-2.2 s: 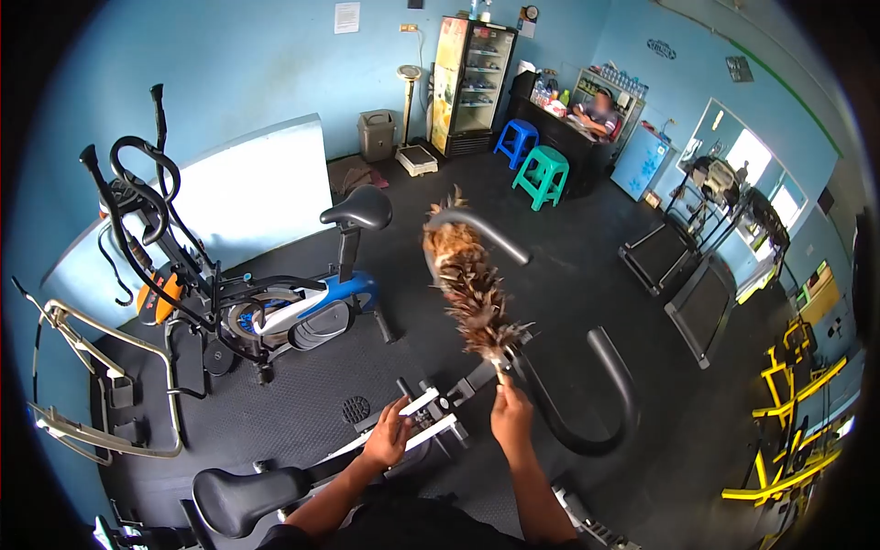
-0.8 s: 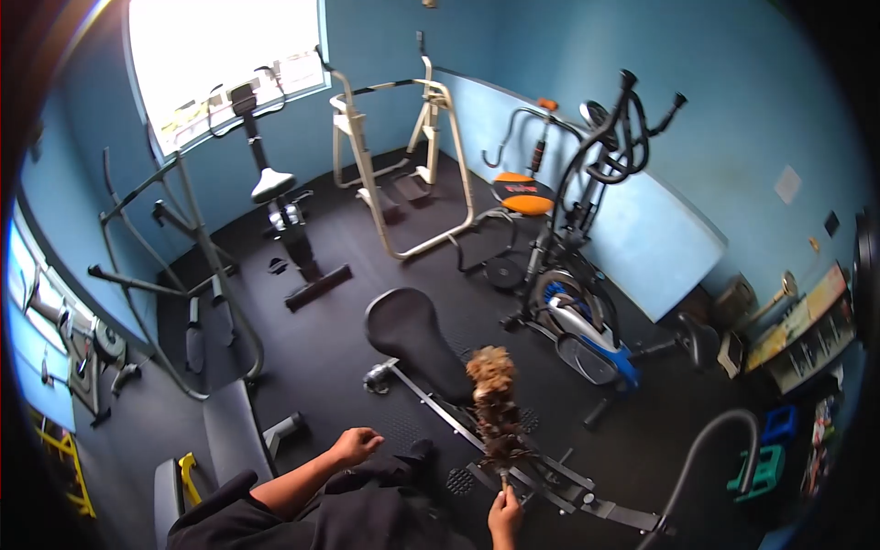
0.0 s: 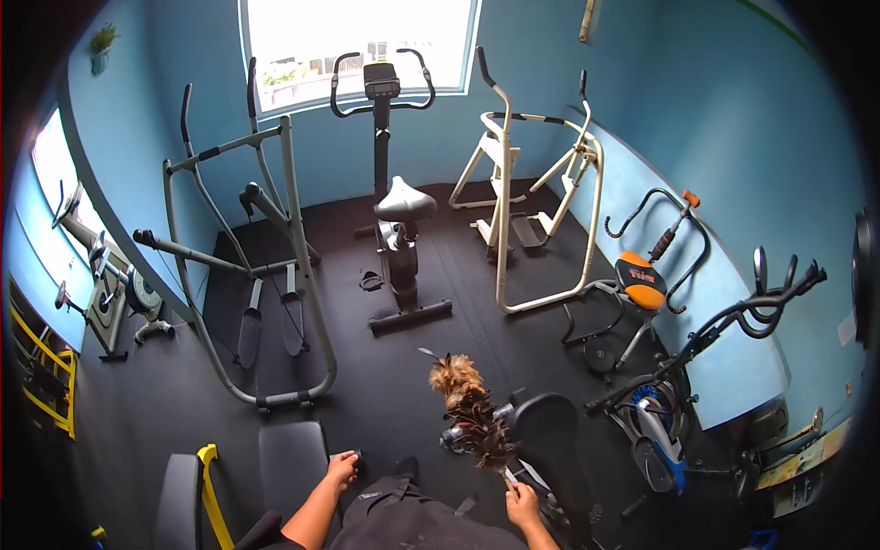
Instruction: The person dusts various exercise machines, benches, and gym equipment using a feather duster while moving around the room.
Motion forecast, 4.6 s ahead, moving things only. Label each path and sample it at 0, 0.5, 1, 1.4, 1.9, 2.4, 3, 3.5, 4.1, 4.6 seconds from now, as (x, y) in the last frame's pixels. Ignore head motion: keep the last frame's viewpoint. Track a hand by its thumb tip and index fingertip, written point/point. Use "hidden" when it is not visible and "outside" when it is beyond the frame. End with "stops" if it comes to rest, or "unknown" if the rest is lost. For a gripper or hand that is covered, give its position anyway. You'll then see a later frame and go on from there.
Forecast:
brown feather duster: (473, 412) (419, 258) (369, 196) (403, 179) (410, 176) (471, 176) (411, 203) (408, 200) (412, 238) (429, 258)
left hand: (356, 455)/(355, 453) (320, 368)/(319, 367) (340, 259)/(339, 262) (369, 224)/(365, 229) (377, 216)/(387, 221) (370, 192)/(383, 205) (409, 181)/(400, 177) stops
right hand: (507, 494)/(513, 487) (462, 333)/(464, 329) (415, 230)/(412, 222) (438, 216)/(438, 210) (444, 197)/(443, 194) (472, 206)/(477, 204) (445, 220)/(442, 221) (411, 219)/(409, 220) (444, 248)/(442, 249) (441, 268)/(440, 272)

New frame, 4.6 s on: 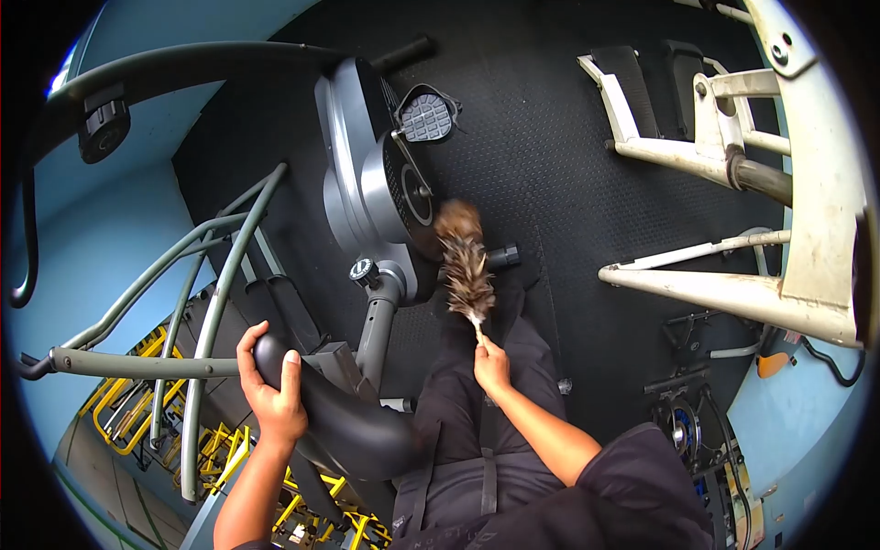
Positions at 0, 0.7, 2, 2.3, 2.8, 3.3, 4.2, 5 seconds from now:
brown feather duster: (465, 261) (375, 83) (305, 193) (282, 177) (294, 200) (298, 205) (320, 273) (291, 220)
left hand: (294, 356)/(266, 327) (293, 358)/(265, 324) (263, 405)/(243, 346) (293, 367)/(293, 336) (336, 370)/(333, 350) (335, 369)/(333, 349) (346, 366)/(344, 348) unknown
right hand: (481, 346)/(481, 335) (438, 172)/(437, 161) (389, 191)/(388, 180) (279, 139)/(292, 129) (293, 171)/(298, 166) (285, 175)/(291, 161) (305, 235)/(311, 224) (263, 183)/(269, 174)

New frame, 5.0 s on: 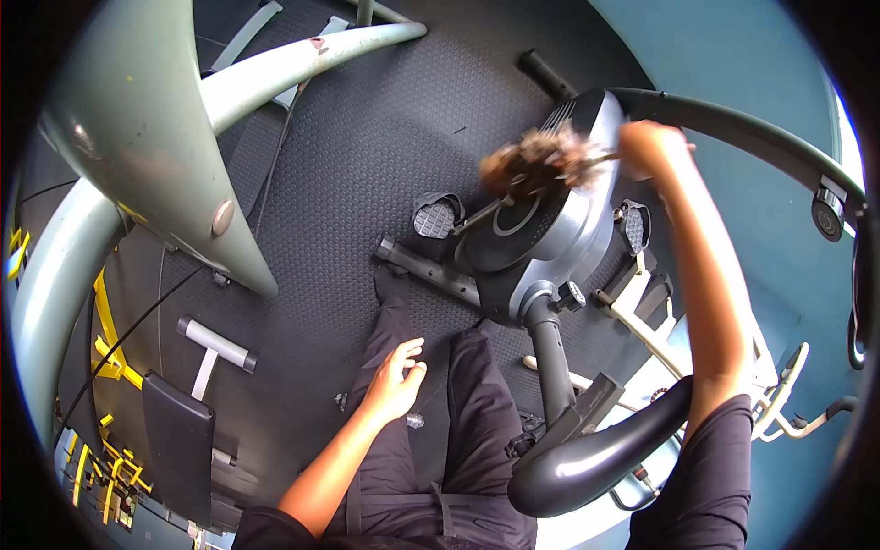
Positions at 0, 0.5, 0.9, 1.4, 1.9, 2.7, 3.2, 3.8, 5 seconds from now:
brown feather duster: (543, 162) (541, 181) (607, 294) (640, 339) (568, 302) (523, 357) (421, 277) (571, 401) hidden
right hand: (637, 161)/(635, 157) (647, 199)/(644, 201) (667, 417)/(665, 406) (631, 422)/(636, 410) (597, 364)/(595, 352) (535, 388)/(532, 375) (460, 329)/(460, 321) (571, 429)/(577, 415) (804, 374)/(819, 350)

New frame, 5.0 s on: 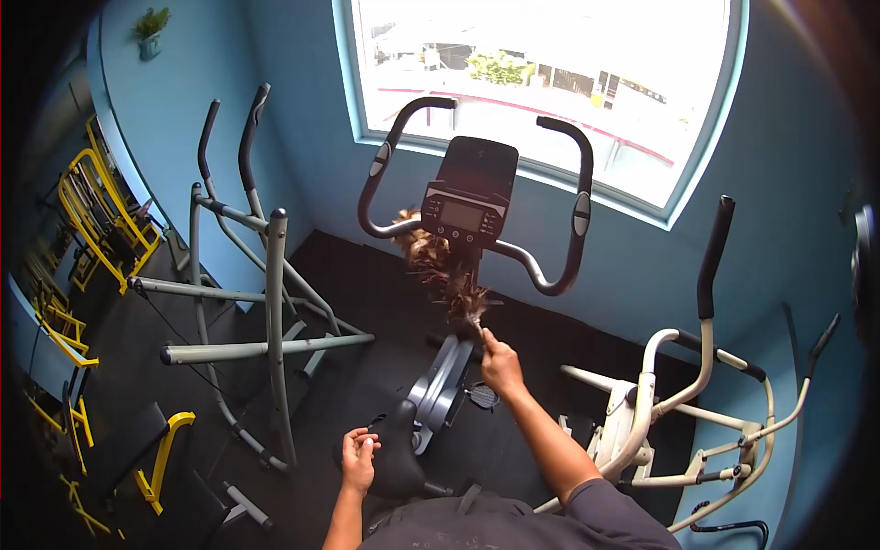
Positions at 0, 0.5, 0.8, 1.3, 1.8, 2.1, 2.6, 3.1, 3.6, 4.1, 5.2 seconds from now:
brown feather duster: (443, 271) (405, 213) (522, 163) (490, 304) (659, 443) (666, 468) (721, 355) (685, 383) (741, 388) (823, 384) outside
left hand: (369, 440)/(366, 431) (335, 427)/(334, 418) (320, 404)/(322, 395) (372, 404)/(376, 394) (476, 454)/(480, 444) (583, 472)/(588, 455) (677, 416)/(679, 378) (675, 410)/(677, 396) (676, 410)/(677, 398) (685, 409)/(683, 401) (670, 410)/(672, 396)
right hand: (486, 351)/(484, 332) (436, 302)/(439, 284) (519, 291)/(528, 271) (491, 425)/(502, 405) (593, 547)/(605, 537) outside (673, 471)/(677, 459) (685, 469)/(688, 458) (717, 460)/(720, 454) (794, 460)/(801, 449) outside

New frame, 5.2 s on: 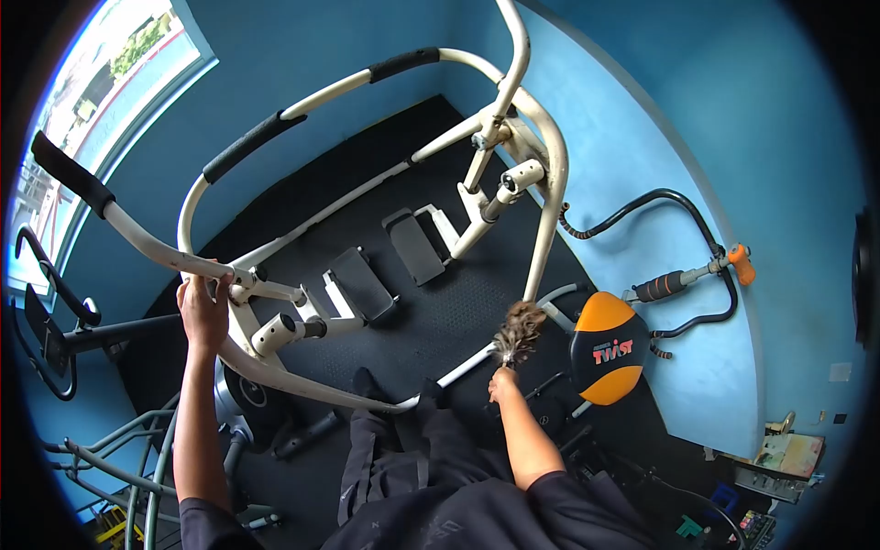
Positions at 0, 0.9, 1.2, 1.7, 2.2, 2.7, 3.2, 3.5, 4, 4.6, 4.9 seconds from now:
brown feather duster: (518, 334) (447, 241) (391, 245) (393, 312) (363, 316) (338, 388) (456, 438) (539, 472) (590, 482) (625, 389) (612, 357)
left hand: (225, 278)/(213, 264) (209, 284)/(200, 265) (200, 288)/(187, 273) (197, 291)/(183, 274) (204, 285)/(193, 269) (227, 276)/(216, 262) (246, 326)/(223, 300) (385, 474)/(387, 455) (452, 459)/(468, 439) (517, 421)/(517, 398) (557, 391)/(557, 368)
right hand: (498, 368)/(489, 366) (470, 297)/(473, 286) (413, 290)/(410, 283) (438, 347)/(431, 335) (406, 360)/(401, 355) (388, 457)/(387, 448) (463, 488)/(462, 479) (506, 524)/(518, 516) (535, 526)/(537, 525) (586, 441)/(590, 436) (587, 420)/(591, 415)

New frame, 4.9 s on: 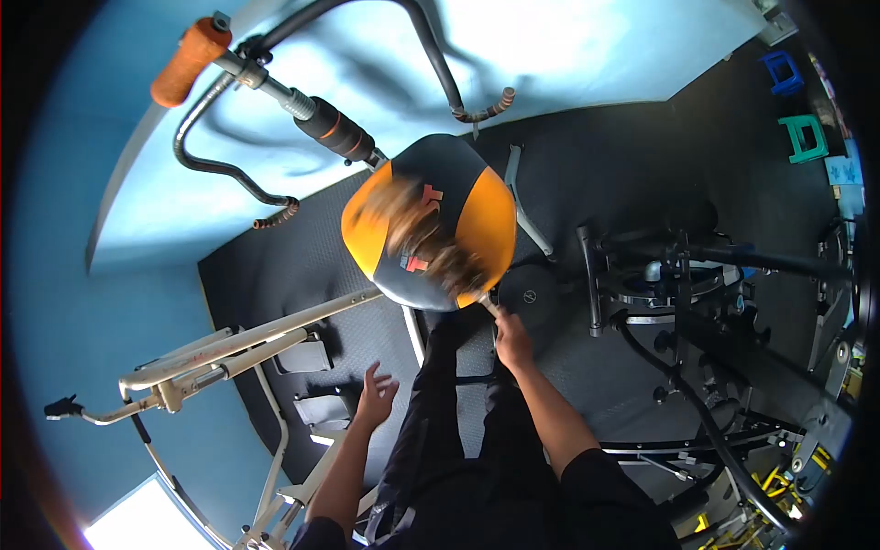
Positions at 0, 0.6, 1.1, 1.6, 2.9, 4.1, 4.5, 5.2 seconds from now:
brown feather duster: (424, 241) (404, 211) (444, 300) (543, 322) (277, 168) (463, 113) (296, 242) (367, 309)
left hand: (396, 385)/(376, 364) (376, 278)/(383, 283) (365, 284)/(400, 289) (387, 349)/(399, 349) (306, 327)/(313, 323) (303, 308)/(307, 302) (305, 336)/(312, 326) (307, 307)/(298, 295)
right hand: (498, 322)/(497, 310) (473, 290)/(467, 276) (505, 396)/(503, 380) (559, 423)/(560, 416) (384, 237)/(369, 202) (490, 170)/(495, 157) (350, 318)/(352, 284) (438, 361)/(440, 347)

